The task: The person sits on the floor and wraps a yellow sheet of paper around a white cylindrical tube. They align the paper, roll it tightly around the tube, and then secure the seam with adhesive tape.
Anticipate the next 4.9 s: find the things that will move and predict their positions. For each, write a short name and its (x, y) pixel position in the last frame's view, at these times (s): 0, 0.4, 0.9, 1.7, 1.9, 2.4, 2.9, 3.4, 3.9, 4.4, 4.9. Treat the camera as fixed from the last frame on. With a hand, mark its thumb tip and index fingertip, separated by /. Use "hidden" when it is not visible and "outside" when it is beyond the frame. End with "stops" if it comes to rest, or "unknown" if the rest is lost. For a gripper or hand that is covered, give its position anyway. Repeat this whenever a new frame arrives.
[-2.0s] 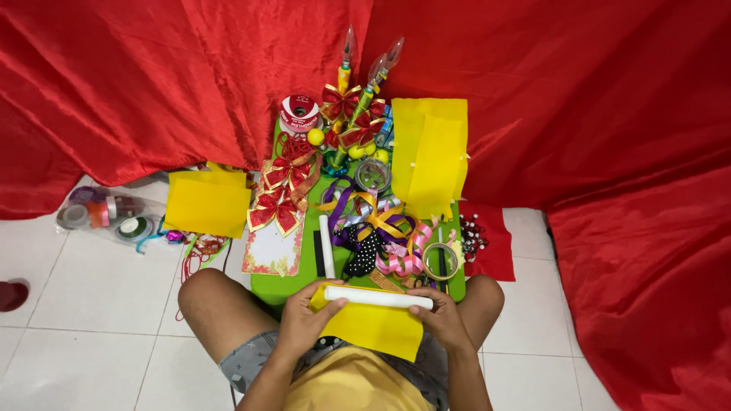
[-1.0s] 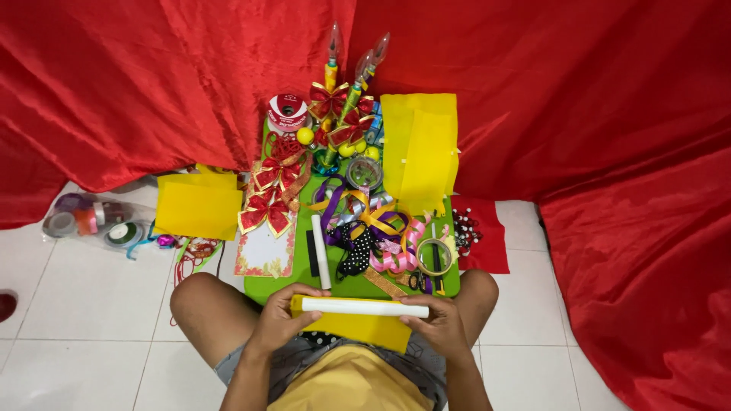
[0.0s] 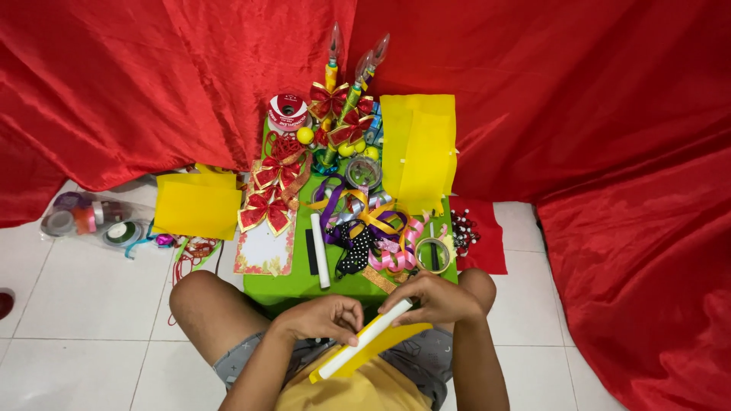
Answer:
white cylindrical tube: (365, 339) (365, 330) (333, 278) (318, 263) (322, 266) (330, 270) (333, 274) (335, 276) (337, 277) (334, 276) (339, 280)
yellow paper sheet: (375, 346) (382, 343) (358, 281) (342, 270) (343, 268) (348, 271) (351, 271) (351, 277) stops
left hand: (358, 343)/(361, 331) (359, 338)/(377, 328) (337, 287)/(339, 269) (325, 269)/(313, 254) (329, 269)/(314, 255) (337, 275)/(324, 261) (332, 275)/(325, 259) (311, 273)/(308, 258) (316, 272)/(307, 261) (311, 269)/(301, 261) (320, 272)/(308, 266)
right hand: (394, 328)/(379, 314) (391, 311)/(372, 282) (369, 291)/(360, 292) (384, 296)/(382, 262) (357, 314)/(364, 282) (366, 288)/(365, 279) (378, 287)/(376, 278) (379, 291)/(375, 289) (380, 289)/(382, 285) (393, 293)/(417, 281) (360, 291)/(358, 281)

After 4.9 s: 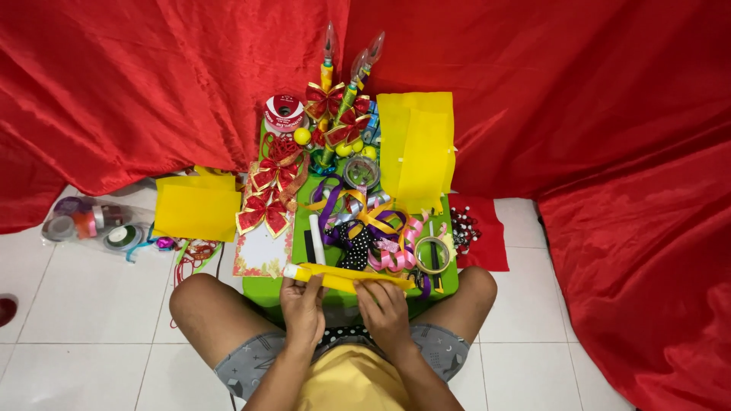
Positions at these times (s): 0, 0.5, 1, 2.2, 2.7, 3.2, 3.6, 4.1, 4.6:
white cylindrical tube: (337, 281) (340, 283) (340, 290) (348, 297) (347, 297) (346, 298) (345, 299) (335, 288) (332, 281)
yellow paper sheet: (349, 279) (353, 279) (355, 284) (367, 288) (366, 289) (365, 291) (364, 293) (345, 289) (337, 284)
left hand: (319, 274)/(307, 268) (335, 290)/(321, 274) (338, 301)/(331, 278) (356, 306)/(351, 287) (355, 306)/(350, 287) (356, 305)/(351, 289) (354, 305)/(349, 290) (326, 287)/(316, 278) (322, 280)/(310, 267)
right hand: (358, 292)/(356, 283) (362, 292)/(362, 279) (361, 299)/(360, 286) (357, 305)/(354, 289) (356, 303)/(351, 290) (354, 305)/(356, 300) (354, 305)/(357, 300) (375, 297)/(377, 271) (375, 295)/(371, 287)

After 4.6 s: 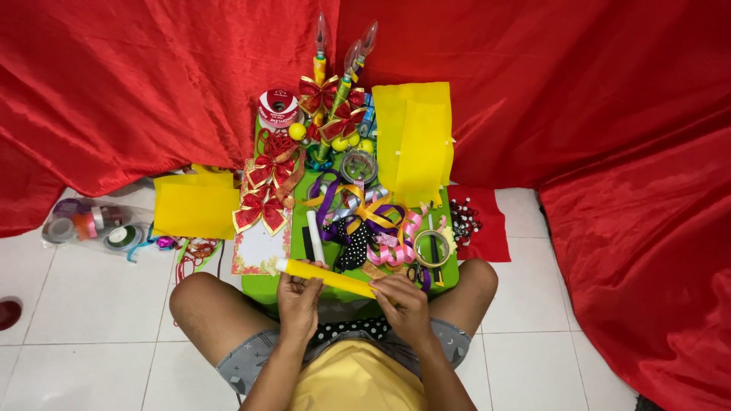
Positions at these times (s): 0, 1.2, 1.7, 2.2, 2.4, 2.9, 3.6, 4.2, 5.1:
white cylindrical tube: (330, 279) (336, 283) (334, 288) (330, 290) (328, 290) (327, 298) (331, 292) (346, 274) (334, 278)
yellow paper sheet: (336, 281) (341, 285) (339, 291) (334, 293) (332, 292) (333, 300) (336, 295) (348, 279) (338, 282)
left hand: (320, 277)/(308, 264) (337, 285)/(333, 272) (344, 294)/(344, 282) (343, 297)/(337, 287) (340, 290)/(334, 291) (309, 273)/(316, 297) (334, 276)/(338, 293) (351, 290)/(346, 269) (348, 289)/(341, 271)
right hand: (373, 292)/(369, 283) (361, 307)/(364, 288) (361, 314)/(361, 294) (361, 317)/(358, 299) (363, 316)/(358, 300) (362, 319)/(361, 293) (350, 314)/(346, 293) (356, 298)/(359, 284) (363, 293)/(360, 289)

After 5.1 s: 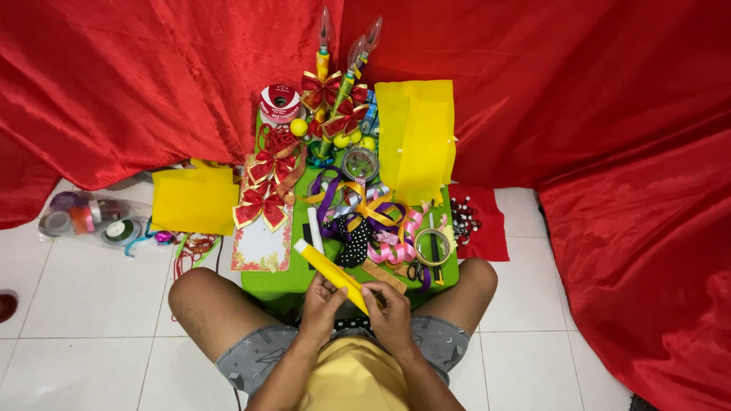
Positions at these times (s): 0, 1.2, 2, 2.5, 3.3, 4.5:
white cylindrical tube: (335, 276) (335, 277) (334, 280) (346, 279) (343, 299) (336, 264)
yellow paper sheet: (338, 280) (338, 280) (337, 284) (350, 283) (347, 303) (330, 262)
left hand: (348, 288)/(341, 269) (346, 285)/(339, 264) (348, 287)/(328, 271) (337, 287)/(333, 270) (345, 298)/(340, 283) (362, 275)/(367, 270)
right hand: (364, 291)/(360, 287) (364, 296)/(360, 291) (350, 310)/(353, 286) (365, 312)/(365, 285) (363, 328)/(358, 304) (371, 293)/(373, 272)

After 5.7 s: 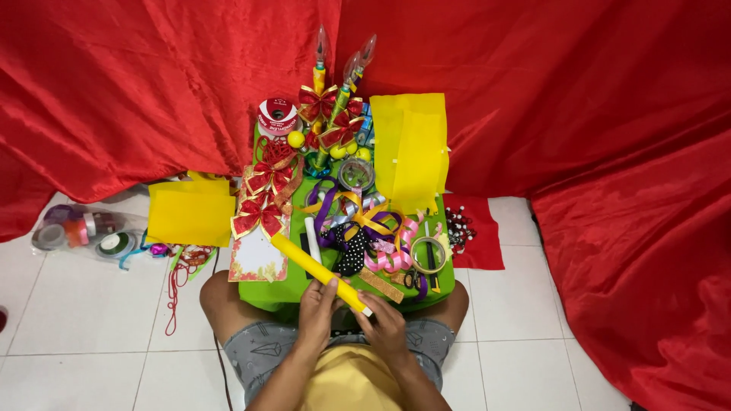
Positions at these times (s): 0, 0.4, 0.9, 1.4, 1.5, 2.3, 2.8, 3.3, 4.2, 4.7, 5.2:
white cylindrical tube: (326, 277) (319, 277) (315, 277) (321, 276) (327, 273) (333, 278) (331, 280) (327, 279) (321, 281) (297, 278) (248, 275)
yellow paper sheet: (319, 273) (312, 273) (308, 273) (316, 271) (323, 268) (327, 270) (326, 275) (323, 275) (316, 279) (290, 276) (239, 274)
yellowish adhesive tape roll: (427, 255) (427, 255) (427, 255) (427, 255) (427, 255) (427, 255) (427, 255) (427, 255) (427, 255) (427, 253) (403, 245)
left hand: (336, 282)/(338, 275) (329, 282)/(329, 272) (325, 281)/(329, 277) (334, 279)/(338, 273) (343, 279)/(346, 272) (333, 291)/(344, 276) (341, 298)/(343, 280) (346, 297)/(343, 280) (344, 298)/(342, 284) (321, 290)/(319, 279) (274, 280)/(269, 269)
right hand: (354, 310)/(357, 295) (345, 311)/(350, 290) (351, 308)/(349, 292) (361, 299)/(352, 291) (357, 301)/(353, 289) (363, 299)/(355, 292) (360, 304)/(351, 297) (357, 304)/(352, 296) (366, 305)/(366, 284) (426, 276)/(431, 265) (397, 269)/(404, 262)

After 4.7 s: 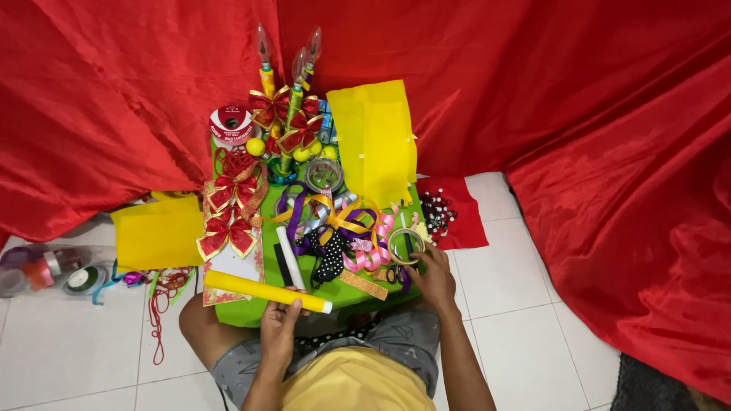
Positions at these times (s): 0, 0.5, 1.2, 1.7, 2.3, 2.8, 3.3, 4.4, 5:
white cylindrical tube: (273, 293) (220, 298) (197, 319) (285, 297) (301, 290) (310, 294) (312, 343) (228, 324) (264, 280)
yellow paper sheet: (265, 292) (211, 299) (186, 322) (276, 296) (294, 287) (301, 292) (304, 345) (228, 332) (266, 286)
yellowish adhesive tape roll: (405, 245) (379, 242) (272, 269) (272, 269) (272, 269) (272, 269) (272, 269) (270, 270) (351, 282)
left hand: (299, 301)/(297, 290) (249, 299)/(242, 288) (227, 317)/(217, 304) (310, 304)/(305, 291) (324, 300)/(318, 287) (343, 323)/(330, 305) (343, 349)/(344, 319) (228, 306)/(225, 296) (268, 259)/(259, 255)
right hand: (407, 269)/(411, 257) (374, 268)/(381, 261) (295, 296)/(298, 270) (323, 319)/(324, 298) (337, 313)/(337, 301) (348, 310)/(348, 297) (352, 333)/(346, 324) (276, 288)/(271, 289) (347, 311)/(347, 299)

